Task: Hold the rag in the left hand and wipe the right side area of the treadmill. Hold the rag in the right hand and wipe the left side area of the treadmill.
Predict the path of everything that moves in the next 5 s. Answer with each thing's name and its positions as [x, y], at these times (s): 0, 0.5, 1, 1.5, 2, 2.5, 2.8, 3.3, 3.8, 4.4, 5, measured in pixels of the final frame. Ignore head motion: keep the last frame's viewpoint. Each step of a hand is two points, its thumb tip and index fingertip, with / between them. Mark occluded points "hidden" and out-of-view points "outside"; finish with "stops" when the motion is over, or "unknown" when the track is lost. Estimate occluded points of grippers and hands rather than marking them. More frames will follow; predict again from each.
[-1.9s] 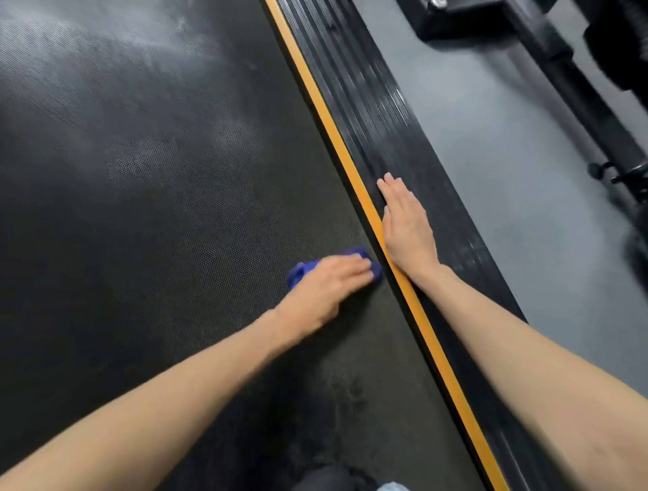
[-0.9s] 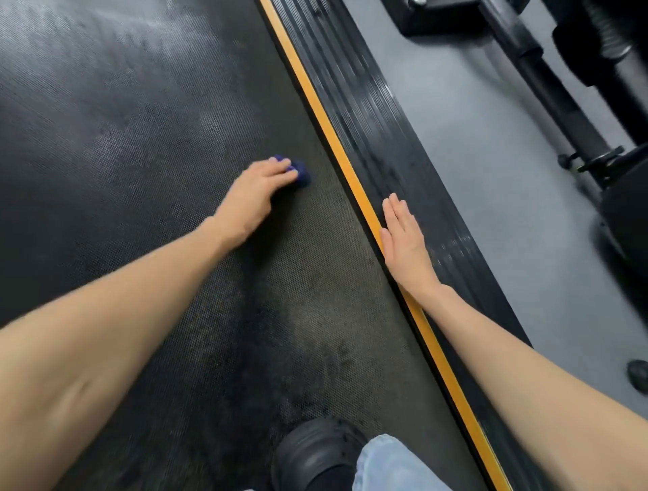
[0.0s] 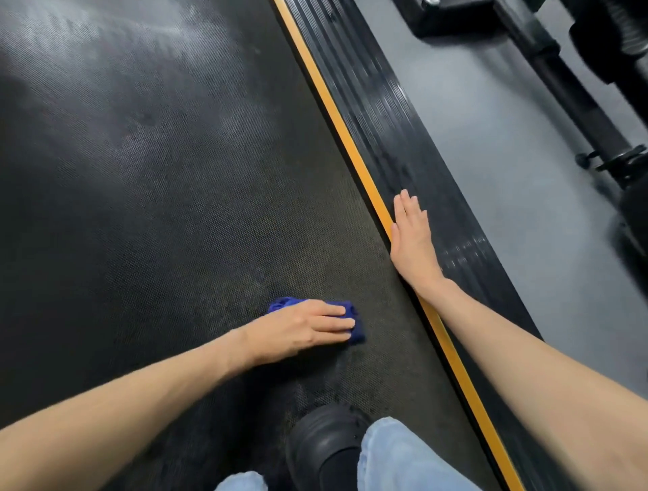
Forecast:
blue rag: [324, 314] [311, 254] [293, 185] [317, 190] [342, 191] [330, 219] [266, 210] [231, 169] [278, 265] [214, 271] [205, 360]
left hand: [333, 345]/[352, 331] [298, 273]/[326, 263] [268, 205]/[296, 177] [303, 202]/[325, 190] [333, 206]/[351, 195] [312, 233]/[333, 224] [263, 231]/[286, 205] [205, 206]/[233, 170] [271, 280]/[288, 269] [202, 285]/[228, 269] [133, 295]/[132, 260]
right hand: [395, 223]/[400, 193] [395, 223]/[400, 192] [395, 225]/[399, 193] [394, 225]/[397, 195] [396, 226]/[399, 194] [395, 226]/[399, 196] [396, 226]/[399, 198] [398, 227]/[401, 194] [397, 230]/[401, 195] [308, 247]/[289, 220] [212, 322]/[230, 292]

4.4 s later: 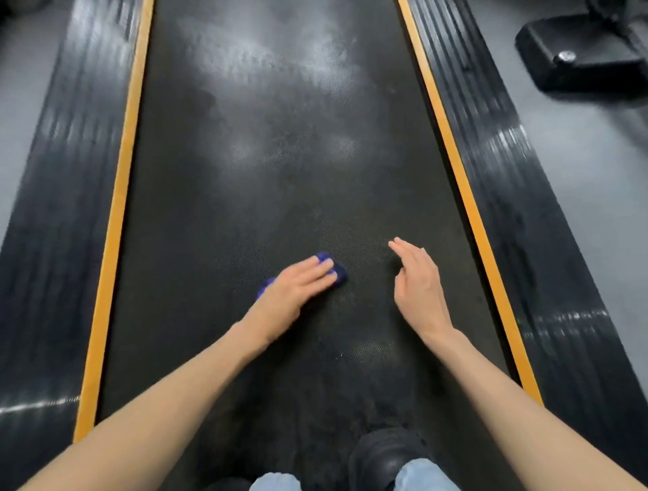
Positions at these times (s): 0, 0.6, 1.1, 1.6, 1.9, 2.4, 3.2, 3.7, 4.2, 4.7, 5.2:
blue rag: [319, 271] [298, 347] [361, 247] [315, 277] [290, 261] [277, 215] [251, 256] [237, 351] [242, 358] [238, 364] [152, 443]
left hand: [308, 281]/[329, 273] [259, 275]/[265, 246] [145, 316]/[129, 282] [116, 324]/[91, 285] [98, 366]/[78, 317] [91, 383]/[75, 309] [101, 369]/[74, 306] [65, 457]/[63, 414] outside/[52, 424] [85, 481]/[48, 431] [68, 481]/[65, 447]
right hand: [406, 272]/[394, 242] [313, 315]/[329, 294] [346, 231]/[370, 211] [335, 301]/[308, 277] [290, 284]/[278, 259] [288, 230]/[270, 209] [248, 272]/[239, 251] [236, 380]/[225, 339] [256, 390]/[229, 349] [242, 384]/[231, 356] [173, 443]/[142, 434]

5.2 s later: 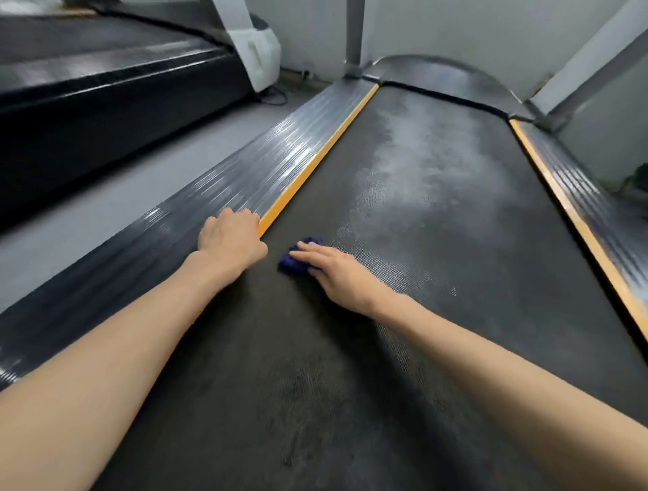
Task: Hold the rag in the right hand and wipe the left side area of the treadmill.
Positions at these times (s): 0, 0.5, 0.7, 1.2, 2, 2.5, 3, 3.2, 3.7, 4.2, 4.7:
blue rag: [300, 258] [342, 236] [316, 229] [306, 217] [369, 202] [350, 223] [376, 259] [319, 279] [301, 303] [323, 321] [328, 266]
left hand: [247, 236]/[252, 222] [246, 237]/[257, 231] [249, 232]/[255, 226] [252, 223]/[250, 218] [247, 224]/[252, 222] [245, 238]/[254, 220] [201, 284]/[213, 278] [199, 286]/[215, 276] [202, 279]/[219, 251] [204, 279]/[220, 260] [210, 279]/[219, 269]
right hand: [315, 265]/[297, 248] [358, 244]/[340, 237] [322, 238]/[304, 232] [321, 223]/[297, 211] [382, 217]/[362, 201] [360, 233]/[344, 219] [395, 280]/[370, 255] [327, 314]/[302, 292] [320, 339]/[284, 320] [355, 330]/[318, 321] [354, 280]/[322, 265]

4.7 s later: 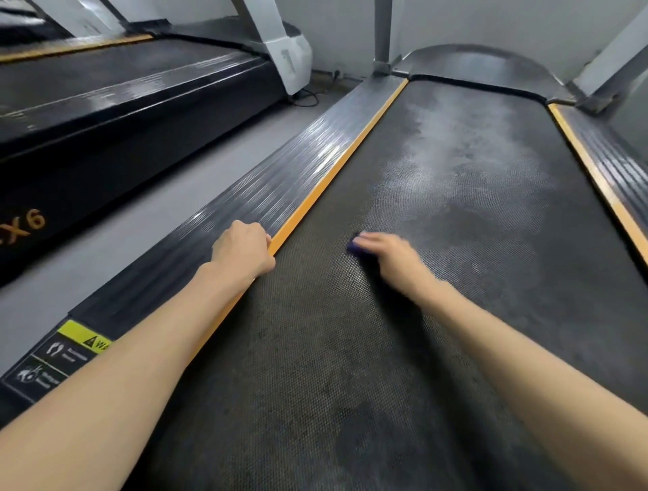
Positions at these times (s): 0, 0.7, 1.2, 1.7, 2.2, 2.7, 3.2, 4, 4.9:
blue rag: [358, 245] [342, 215] [337, 206] [334, 205] [328, 226] [287, 267] [244, 321] [371, 244] [380, 271]
left hand: [262, 253]/[267, 246] [263, 237]/[265, 234] [266, 232]/[273, 232] [263, 235]/[268, 236] [238, 266]/[253, 246] [235, 269]/[247, 246] [231, 272]/[244, 257] stops
right hand: [381, 257]/[353, 244] [357, 226]/[335, 211] [348, 221]/[323, 207] [349, 212]/[324, 200] [342, 237]/[316, 219] [304, 285]/[270, 269] [272, 343]/[228, 332] [388, 258]/[365, 232] [401, 286]/[373, 264]

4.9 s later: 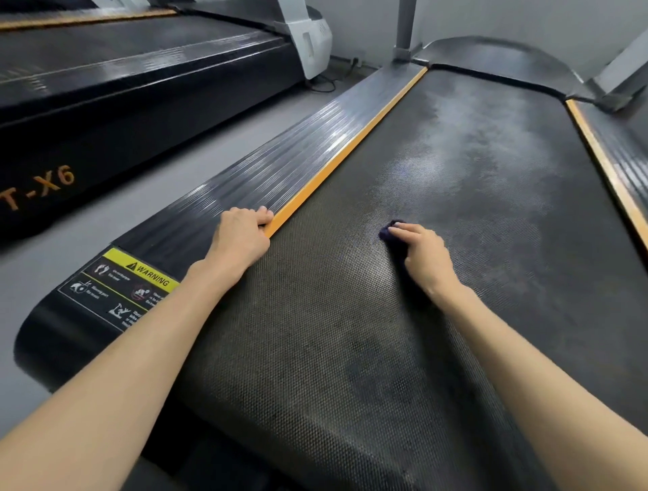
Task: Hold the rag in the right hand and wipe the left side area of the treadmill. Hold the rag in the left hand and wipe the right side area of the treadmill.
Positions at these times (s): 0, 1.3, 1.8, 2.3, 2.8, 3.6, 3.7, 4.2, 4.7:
blue rag: [392, 234] [308, 240] [250, 275] [288, 253] [305, 255] [379, 247] [436, 243] [419, 252] [459, 232]
left hand: [255, 220]/[267, 208] [237, 238]/[245, 225] [218, 241]/[242, 229] [217, 244]/[242, 229] [215, 256]/[241, 233] [298, 240]/[316, 222] [322, 238]/[341, 220] [471, 270]/[445, 242] [465, 227]/[460, 206]
right hand: [410, 247]/[385, 227] [329, 255]/[296, 237] [273, 294]/[235, 281] [318, 263]/[285, 249] [333, 274]/[303, 248] [406, 269]/[376, 241] [450, 268]/[431, 234] [548, 264]/[521, 257] outside/[636, 274]

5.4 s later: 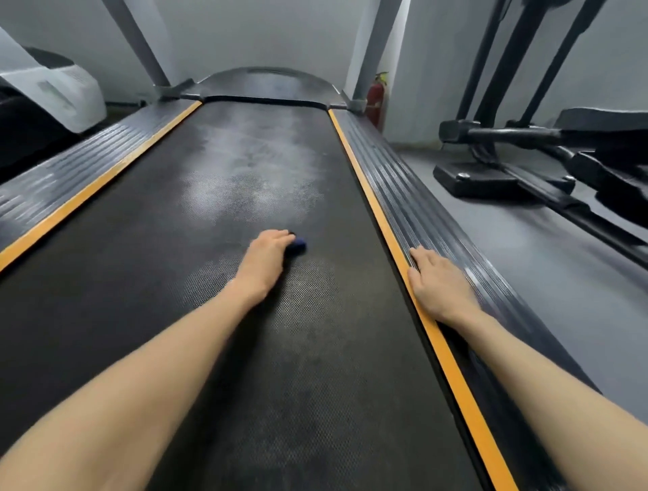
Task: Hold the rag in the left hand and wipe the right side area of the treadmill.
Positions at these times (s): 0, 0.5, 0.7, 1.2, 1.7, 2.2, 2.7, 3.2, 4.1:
blue rag: [293, 245] [360, 260] [278, 215] [317, 222] [358, 245] [346, 246] [356, 269] [348, 271] [404, 379]
left hand: [277, 253]/[295, 235] [340, 261]/[356, 258] [266, 221]/[272, 215] [304, 225]/[313, 219] [352, 244]/[361, 241] [338, 246]/[346, 240] [351, 269]/[361, 264] [339, 273]/[351, 268] [388, 391]/[410, 391]

